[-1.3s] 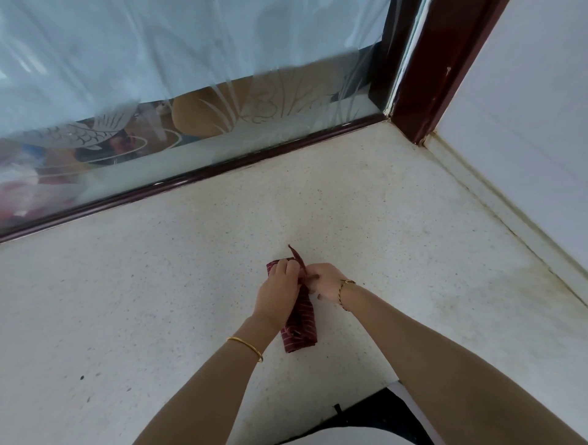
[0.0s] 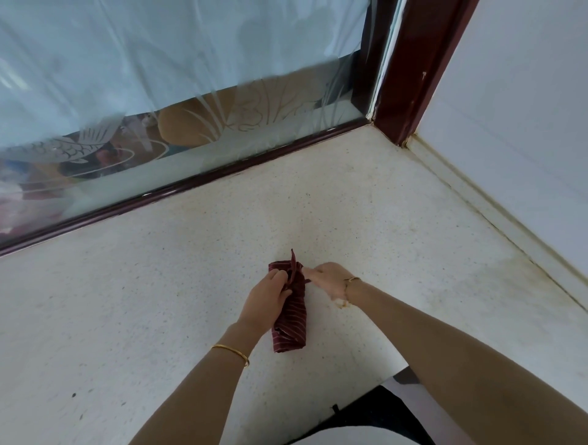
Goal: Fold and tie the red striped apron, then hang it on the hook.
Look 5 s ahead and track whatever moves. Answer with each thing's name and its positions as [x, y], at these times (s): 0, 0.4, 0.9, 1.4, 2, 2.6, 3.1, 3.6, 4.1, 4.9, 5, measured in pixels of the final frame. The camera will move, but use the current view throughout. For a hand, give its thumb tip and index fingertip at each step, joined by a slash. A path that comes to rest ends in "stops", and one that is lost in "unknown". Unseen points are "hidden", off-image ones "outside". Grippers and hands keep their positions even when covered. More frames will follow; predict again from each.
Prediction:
left hand: [289, 286]/[284, 289] [275, 299]/[269, 305] [296, 288]/[290, 290] [292, 287]/[294, 288] [290, 288]/[292, 289] [291, 302]/[291, 293] [286, 293]/[290, 289] [286, 293]/[279, 296] [274, 295]/[266, 296] [277, 288]/[272, 290] [278, 288]/[272, 291]
right hand: [301, 269]/[318, 283] [323, 279]/[338, 287] [312, 270]/[321, 284] [308, 274]/[293, 276] [300, 291]/[303, 293] [295, 293]/[293, 293] [297, 289]/[289, 289] [304, 292]/[301, 291] [307, 286]/[305, 289] [307, 287]/[316, 296] [308, 286]/[318, 292]

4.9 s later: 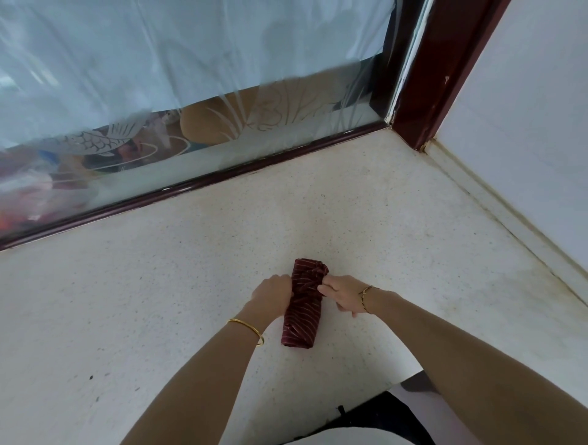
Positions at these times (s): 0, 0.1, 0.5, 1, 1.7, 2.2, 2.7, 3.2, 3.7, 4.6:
red striped apron: [304, 303] [304, 303] [319, 284] [496, 182] hidden hidden hidden hidden hidden hidden
left hand: [290, 286]/[284, 288] [291, 287]/[284, 289] [293, 267]/[282, 257] [516, 146]/[515, 132] unknown
right hand: [320, 287]/[328, 297] [321, 286]/[330, 292] [330, 275]/[334, 279] [527, 129]/[525, 132] unknown

